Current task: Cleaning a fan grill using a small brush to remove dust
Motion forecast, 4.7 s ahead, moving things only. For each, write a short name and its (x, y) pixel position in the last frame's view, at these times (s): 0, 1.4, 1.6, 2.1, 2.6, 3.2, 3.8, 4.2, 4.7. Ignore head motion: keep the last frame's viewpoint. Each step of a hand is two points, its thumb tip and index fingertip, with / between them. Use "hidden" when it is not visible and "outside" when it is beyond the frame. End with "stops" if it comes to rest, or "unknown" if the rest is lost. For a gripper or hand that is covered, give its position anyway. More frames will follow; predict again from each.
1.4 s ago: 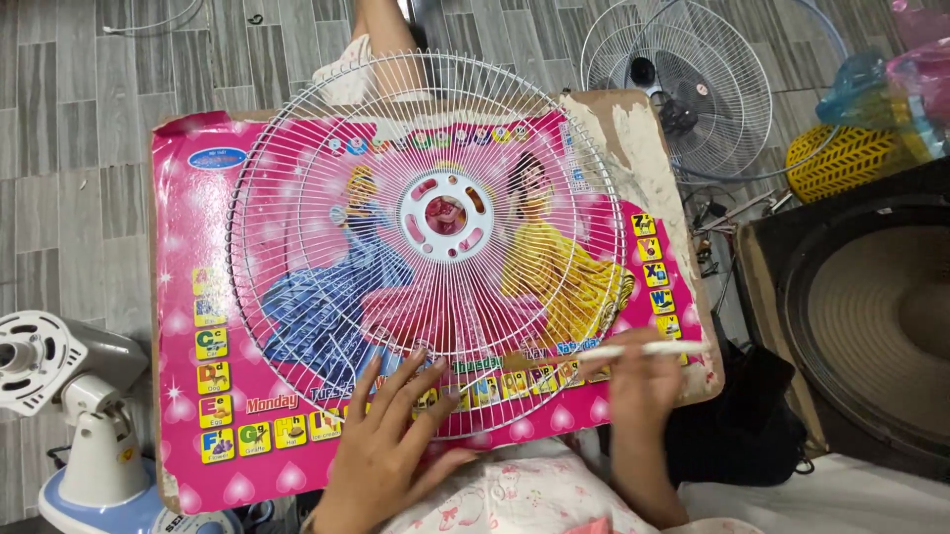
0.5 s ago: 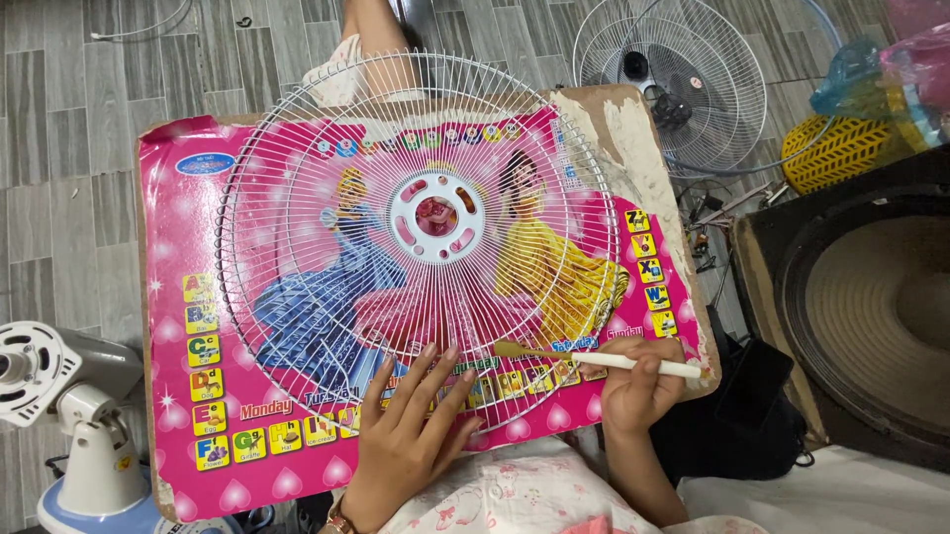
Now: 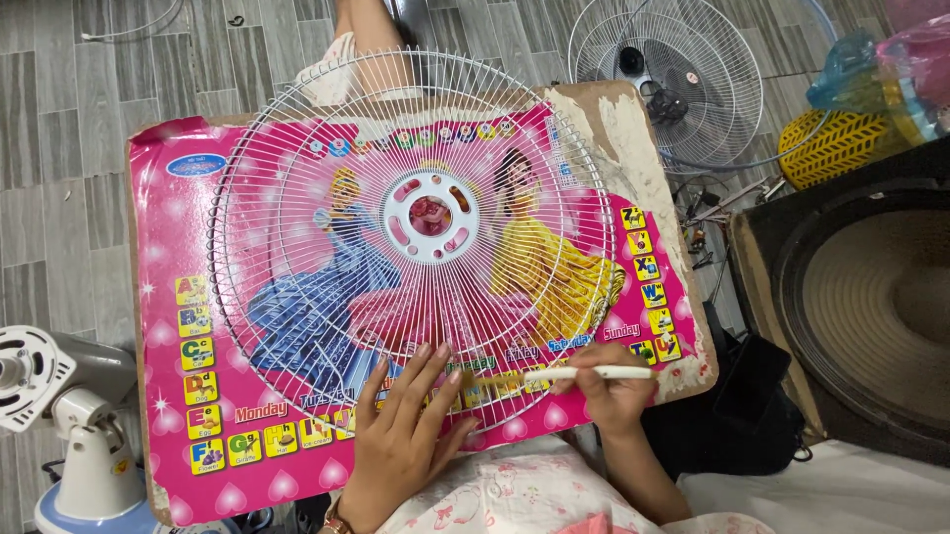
white wire fan grill: (427, 218) (427, 221) (425, 221) (424, 221) (421, 223) (458, 238) (438, 234) (433, 217) (431, 212)
small white-handled brush: (564, 375) (560, 371) (559, 370) (559, 369) (564, 366) (622, 367) (627, 362) (625, 342) (634, 333)
left hand: (478, 415)/(461, 369) (476, 413)/(468, 368) (475, 412)/(467, 367) (474, 413)/(466, 368) (472, 413)/(464, 369) (452, 406)/(450, 384) (451, 410)/(444, 393) (454, 413)/(447, 405) (455, 411)/(445, 408)
right hand: (578, 374)/(578, 364) (587, 369)/(577, 358) (585, 369)/(575, 358) (586, 368)/(575, 357) (603, 358)/(590, 349) (650, 385)/(652, 371) (646, 352)/(641, 361) (648, 333)/(636, 338) (658, 319)/(647, 326)

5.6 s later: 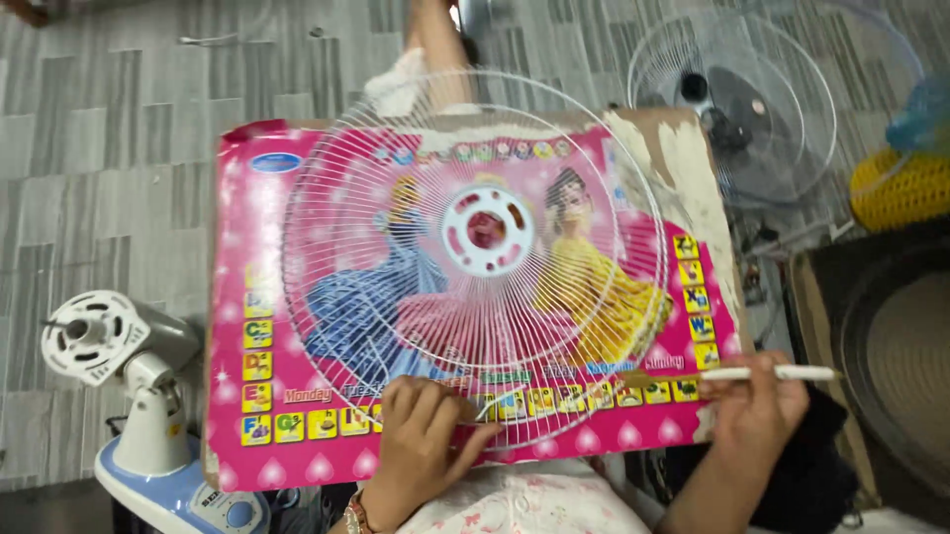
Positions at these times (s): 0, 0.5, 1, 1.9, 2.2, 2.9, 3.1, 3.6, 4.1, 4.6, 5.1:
white wire fan grill: (484, 234) (479, 256) (485, 276) (502, 266) (504, 266) (507, 262) (505, 262) (506, 263) (507, 262) (503, 261) (518, 249)
small white-handled brush: (730, 374) (839, 341) (608, 210) (579, 289) (576, 295) (577, 290) (576, 289) (577, 294) (577, 290) (600, 254) (700, 307)
left hand: (498, 424)/(471, 413) (422, 455)/(394, 444) (474, 308)/(455, 228) (487, 299)/(477, 226) (487, 299)/(480, 227) (488, 296)/(481, 224) (489, 294)/(481, 223) (489, 294)/(481, 224) (490, 293)/(482, 223) (486, 292)/(479, 220) (525, 392)/(535, 342)
right hand: (767, 361)/(754, 364) (906, 339)/(867, 335) (653, 187)/(609, 193) (561, 271)/(580, 295) (558, 275)/(582, 301) (564, 273)/(583, 291) (564, 274)/(583, 290) (561, 278)/(582, 296) (560, 277)/(580, 293) (609, 247)/(610, 249) (697, 303)/(680, 307)

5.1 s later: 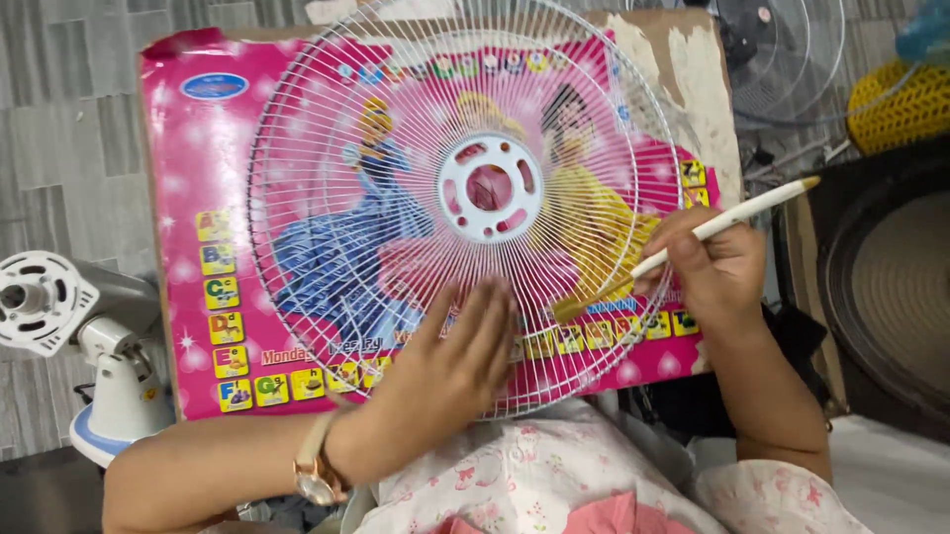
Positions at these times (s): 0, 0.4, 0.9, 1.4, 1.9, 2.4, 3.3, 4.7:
white wire fan grill: (485, 190) (474, 194) (471, 209) (470, 212) (472, 211) (469, 212) (471, 213) (479, 183)
small white-handled brush: (686, 243) (658, 308) (726, 301) (649, 350) (698, 352) (686, 358) (731, 305) (625, 358)
left hand: (502, 348)/(510, 293) (526, 369)/(513, 315) (521, 380)/(512, 329) (515, 378)/(510, 331) (531, 406)/(509, 333) (513, 389)/(513, 330) (403, 449)/(328, 345) (497, 398)/(493, 334)
right hand: (684, 238)/(664, 246) (679, 288)/(658, 293) (731, 293)/(706, 297) (662, 335)/(644, 341) (703, 347)/(689, 348) (683, 354)/(674, 355) (739, 284)/(707, 300) (664, 332)/(658, 334)

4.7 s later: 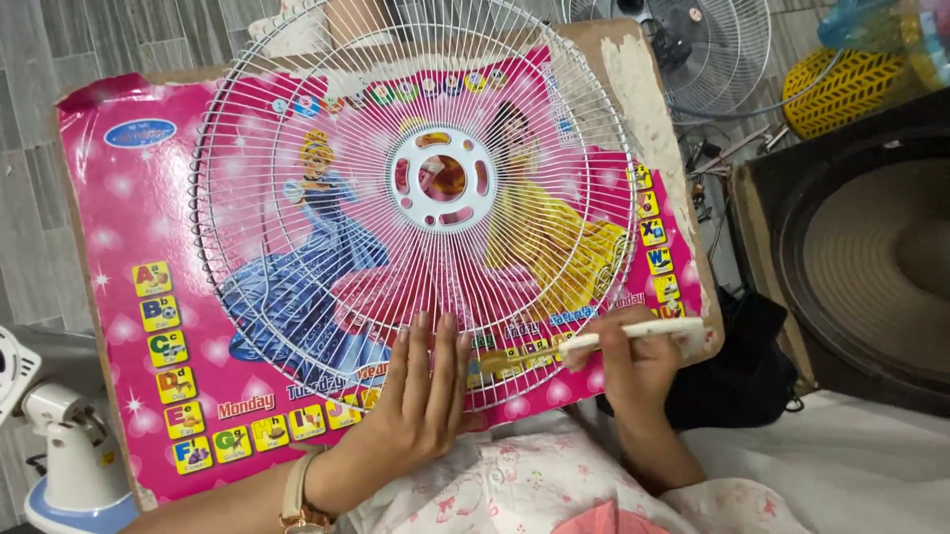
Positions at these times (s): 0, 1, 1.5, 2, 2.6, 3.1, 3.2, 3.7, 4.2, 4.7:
small white-handled brush: (591, 341) (636, 306) (640, 311) (582, 344) (559, 388) (675, 310) (729, 294) (692, 281) (652, 303) (622, 329)
left hand: (472, 392)/(463, 330) (488, 414)/(460, 335) (467, 384)/(464, 331) (466, 386)/(459, 330) (480, 395)/(457, 328) (475, 388)/(459, 325) (478, 391)/(458, 326) (430, 416)/(391, 343) (399, 409)/(347, 320) (513, 425)/(479, 333)
right hand: (625, 314)/(620, 316) (637, 315)/(629, 314) (644, 317)/(639, 313) (596, 332)/(589, 328) (540, 392)/(551, 377) (681, 306)/(672, 302) (737, 286)/(732, 291) (694, 268)/(668, 293) (648, 285)/(628, 308) (631, 316)/(625, 308)

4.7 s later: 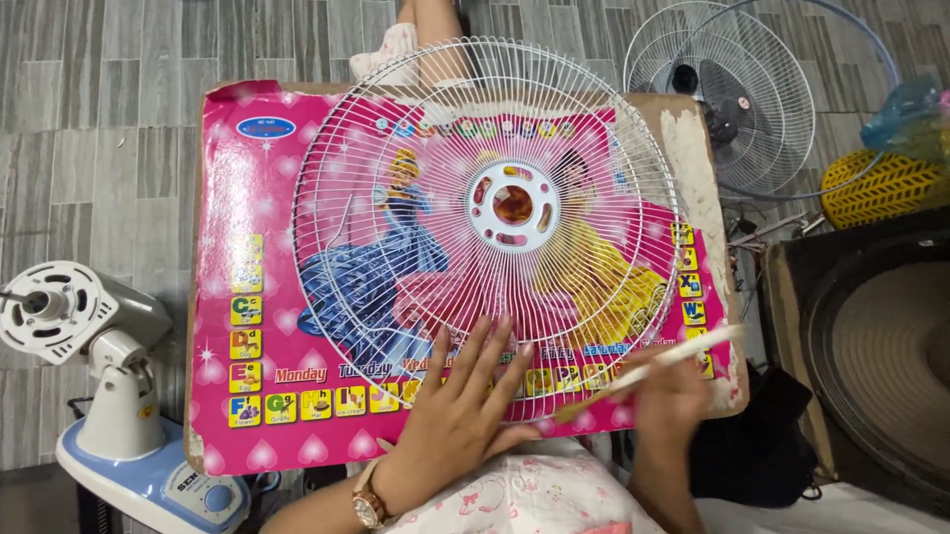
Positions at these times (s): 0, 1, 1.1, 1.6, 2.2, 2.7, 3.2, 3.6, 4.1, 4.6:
white wire fan grill: (508, 208) (509, 212) (508, 215) (511, 214) (503, 210) (493, 213) stops
small white-handled brush: (650, 369) (623, 385) (656, 375) (608, 392) (625, 385) (651, 370) (684, 347) (633, 353) (713, 303) (624, 328)
left hand: (546, 434)/(528, 342) (538, 427)/(514, 340) (538, 427)/(515, 341) (538, 425)/(516, 338) (511, 411)/(516, 336) (485, 413)/(493, 341) (485, 410)/(492, 342) (484, 407)/(491, 338) (483, 409)/(491, 341) (484, 408)/(477, 335)
right hand: (660, 358)/(655, 351) (660, 363)/(663, 366) (659, 369)/(661, 369) (636, 372)/(637, 375) (651, 366)/(646, 372) (665, 361)/(662, 359) (702, 337)/(700, 337) (657, 332)/(689, 322) (716, 295)/(745, 295) (642, 310)/(677, 304)

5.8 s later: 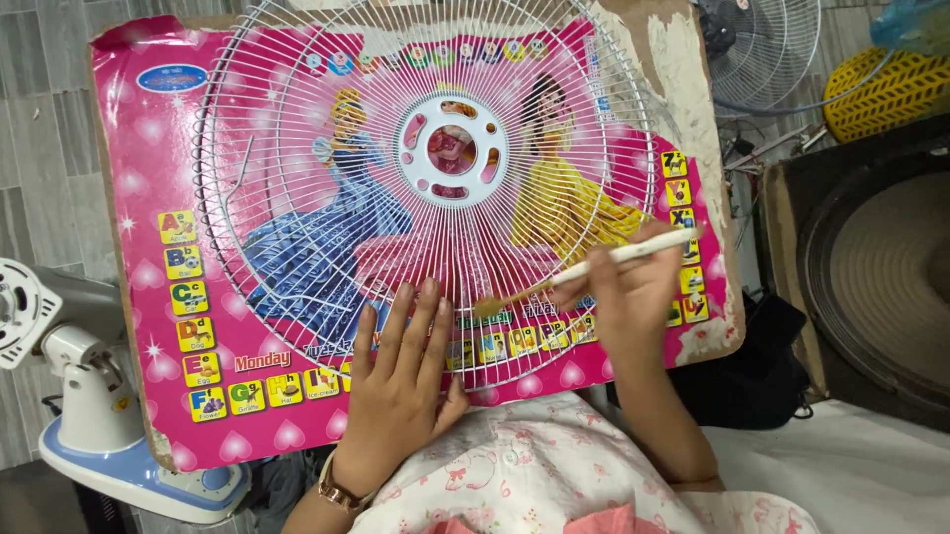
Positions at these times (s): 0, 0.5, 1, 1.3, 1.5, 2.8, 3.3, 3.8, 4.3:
white wire fan grill: (447, 153) (427, 162) (431, 164) (431, 156) (429, 152) (431, 150) (428, 155) (438, 155) (437, 178)
small white-handled brush: (591, 267) (684, 272) (687, 253) (648, 278) (577, 334) (634, 323) (714, 272) (764, 296) (683, 283)
left hand: (460, 377)/(447, 300) (403, 389)/(397, 303) (498, 396)/(439, 303) (510, 377)/(449, 297) (508, 376)/(448, 294) (509, 382)/(456, 296) (508, 383)/(456, 300) (501, 385)/(462, 301) (479, 409)/(462, 335)
right hand: (619, 243)/(655, 231) (684, 264)/(680, 261) (690, 249)/(680, 249) (661, 264)/(649, 263) (596, 315)/(588, 309) (663, 305)/(658, 304) (719, 268)/(711, 269) (789, 289)/(790, 288) (731, 268)/(717, 270)

